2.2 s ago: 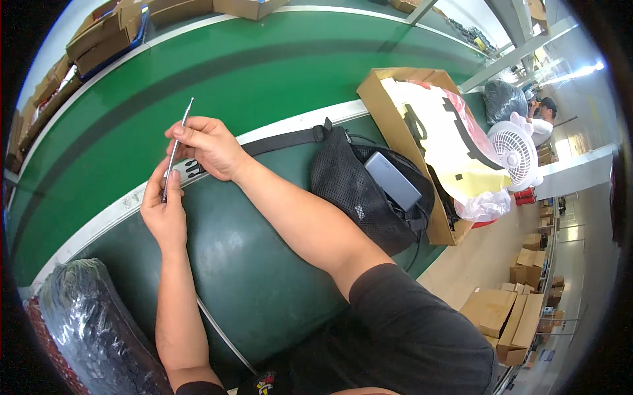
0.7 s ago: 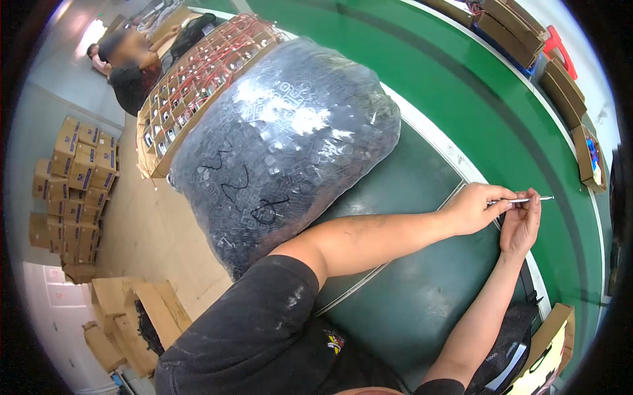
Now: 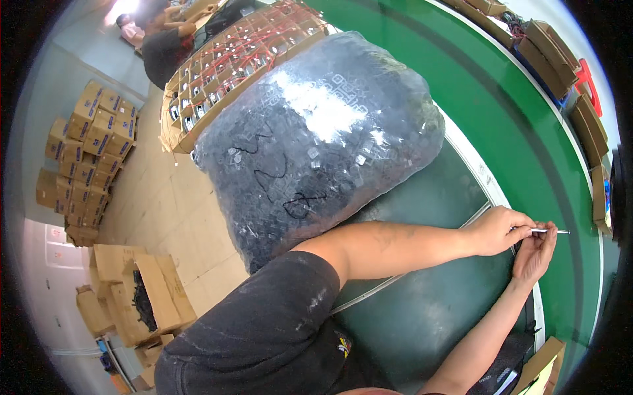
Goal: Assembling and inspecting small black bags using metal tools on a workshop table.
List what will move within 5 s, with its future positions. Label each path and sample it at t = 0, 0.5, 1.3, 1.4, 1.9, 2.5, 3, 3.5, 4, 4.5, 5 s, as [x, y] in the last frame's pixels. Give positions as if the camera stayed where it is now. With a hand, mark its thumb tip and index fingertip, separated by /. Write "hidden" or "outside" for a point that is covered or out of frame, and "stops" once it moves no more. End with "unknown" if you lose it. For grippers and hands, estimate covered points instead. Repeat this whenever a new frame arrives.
silver telescopic metal rod: [538, 230] [533, 222] [535, 223] [535, 224] [534, 223] [534, 224] [535, 225] [536, 218] [534, 229] [528, 241] [524, 243]
left hand: [528, 232]/[534, 226] [520, 228]/[527, 218] [518, 230]/[528, 219] [518, 231]/[528, 219] [519, 230]/[529, 218] [518, 231]/[529, 220] [517, 232]/[527, 217] [525, 213]/[528, 210] [518, 236]/[524, 228] [515, 234]/[516, 230] [514, 238]/[512, 234]
right hand: [554, 232]/[548, 221] [551, 224]/[545, 211] [553, 226]/[546, 210] [553, 226]/[547, 210] [554, 225]/[547, 209] [554, 226]/[546, 208] [557, 229]/[550, 212] [560, 231]/[549, 214] [572, 241]/[554, 203] [579, 271]/[573, 220] [582, 276]/[579, 222]

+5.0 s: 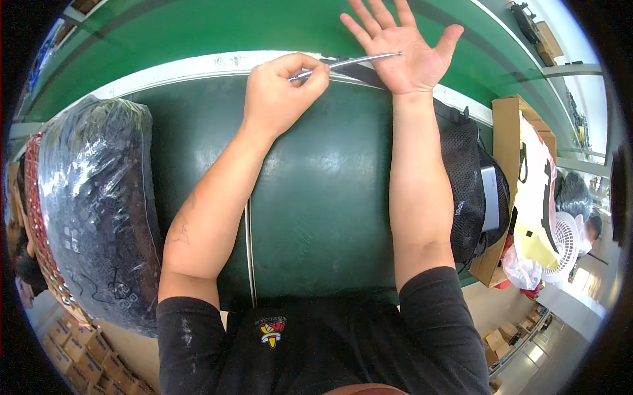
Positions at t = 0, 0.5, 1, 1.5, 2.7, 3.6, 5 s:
silver telescopic metal rod: [345, 63] [345, 64] [347, 60] [347, 68] [353, 66] [365, 72] [365, 74]
left hand: [326, 71]/[321, 70] [325, 72]/[323, 70] [328, 70]/[325, 67] [329, 76]/[326, 72] [333, 74]/[329, 71] [345, 78]/[338, 79] [347, 79]/[340, 80]
right hand: [464, 26]/outside [464, 26]/outside [460, 23]/outside [474, 32]/outside [462, 21]/outside [484, 28]/outside [481, 27]/outside

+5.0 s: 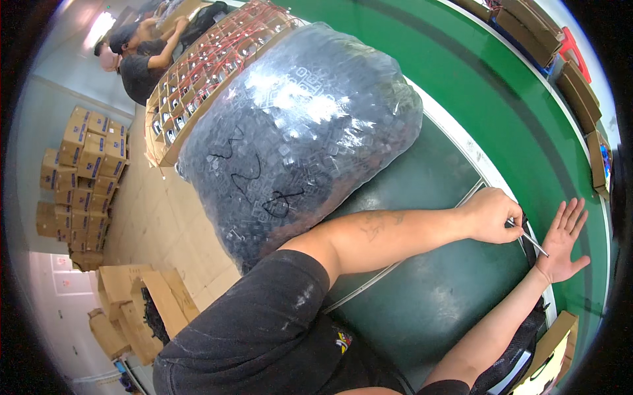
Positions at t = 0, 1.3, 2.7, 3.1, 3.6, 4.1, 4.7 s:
silver telescopic metal rod: [527, 237] [526, 230] [530, 218] [529, 216] [526, 223] [523, 224] [528, 216]
left hand: [518, 232]/[513, 228] [516, 227]/[515, 222] [518, 215]/[515, 211] [518, 214]/[515, 210] [515, 221]/[512, 217] [513, 221]/[510, 218] [518, 212]/[514, 209]
right hand: [595, 256]/[584, 207] [587, 257]/[583, 207] [585, 231]/[564, 174] [585, 228]/[562, 172] [587, 240]/[574, 186] [590, 248]/[582, 195] [586, 231]/[566, 174]

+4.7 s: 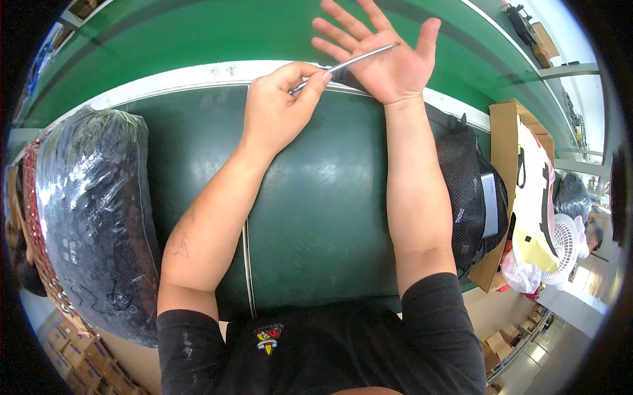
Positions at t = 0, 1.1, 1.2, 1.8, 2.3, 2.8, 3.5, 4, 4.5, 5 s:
silver telescopic metal rod: [344, 65] [364, 78] [365, 79] [360, 65] [361, 71] [361, 73] [316, 41] [377, 97] [384, 119] [381, 116]
left hand: [325, 75]/[321, 75] [346, 89]/[337, 90] [347, 89]/[338, 90] [341, 78]/[333, 81] [344, 83]/[335, 84] [346, 85]/[338, 87] [289, 60]/[290, 64] [340, 97]/[337, 94] [349, 113]/[350, 105] [347, 113]/[355, 103]
right hand: [441, 20]/outside [471, 30]/outside [468, 26]/[412, 3] [438, 23]/[364, 1] [450, 23]/outside [451, 25]/outside [414, 24]/[361, 6] [374, 114]/[355, 108] [376, 122]/[366, 110] [378, 121]/[367, 111]

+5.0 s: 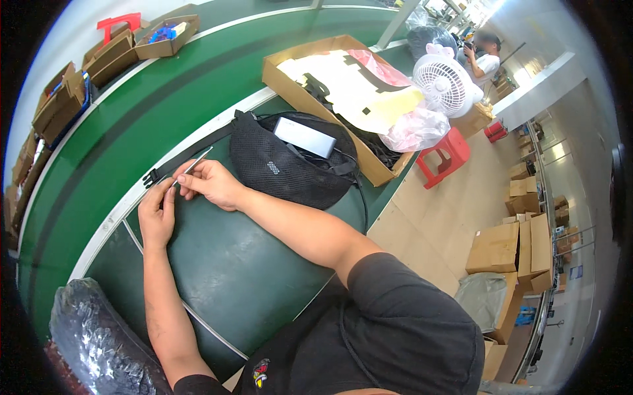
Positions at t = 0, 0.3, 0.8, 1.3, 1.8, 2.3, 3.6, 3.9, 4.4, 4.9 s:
silver telescopic metal rod: [186, 172] [185, 172] [185, 171] [185, 171] [186, 172] [196, 161] [189, 169] stops
left hand: [171, 189]/[170, 180] [170, 189]/[169, 180] [170, 188]/[169, 180] [170, 189]/[168, 179] [169, 189]/[168, 179] [183, 181]/[182, 173] outside outside outside outside
right hand: [181, 177]/[175, 178] [179, 178]/[174, 178] [179, 177]/[173, 178] [180, 176]/[175, 178] [179, 177]/[175, 178] [196, 164]/[189, 161] [191, 163]/[186, 166] stops

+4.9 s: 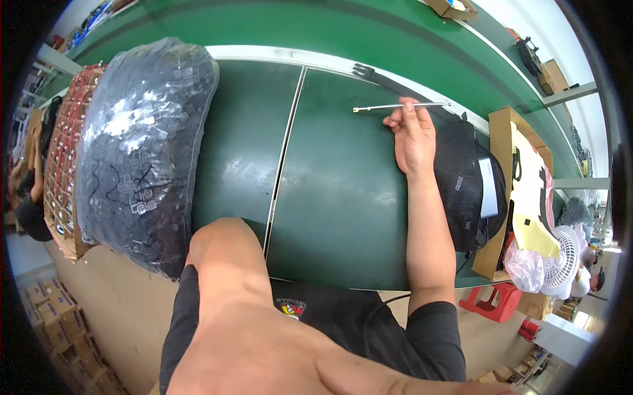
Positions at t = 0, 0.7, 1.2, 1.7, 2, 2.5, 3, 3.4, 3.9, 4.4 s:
silver telescopic metal rod: [404, 106] [406, 106] [407, 111] stops
left hand: outside [360, 46]/[359, 50] [375, 117]/[379, 105] [385, 127]/[386, 116] stops
right hand: [408, 105]/[399, 100] [412, 106]/[405, 99] [410, 111]/[402, 106] [405, 117]/[398, 113] [410, 116]/[400, 112] stops

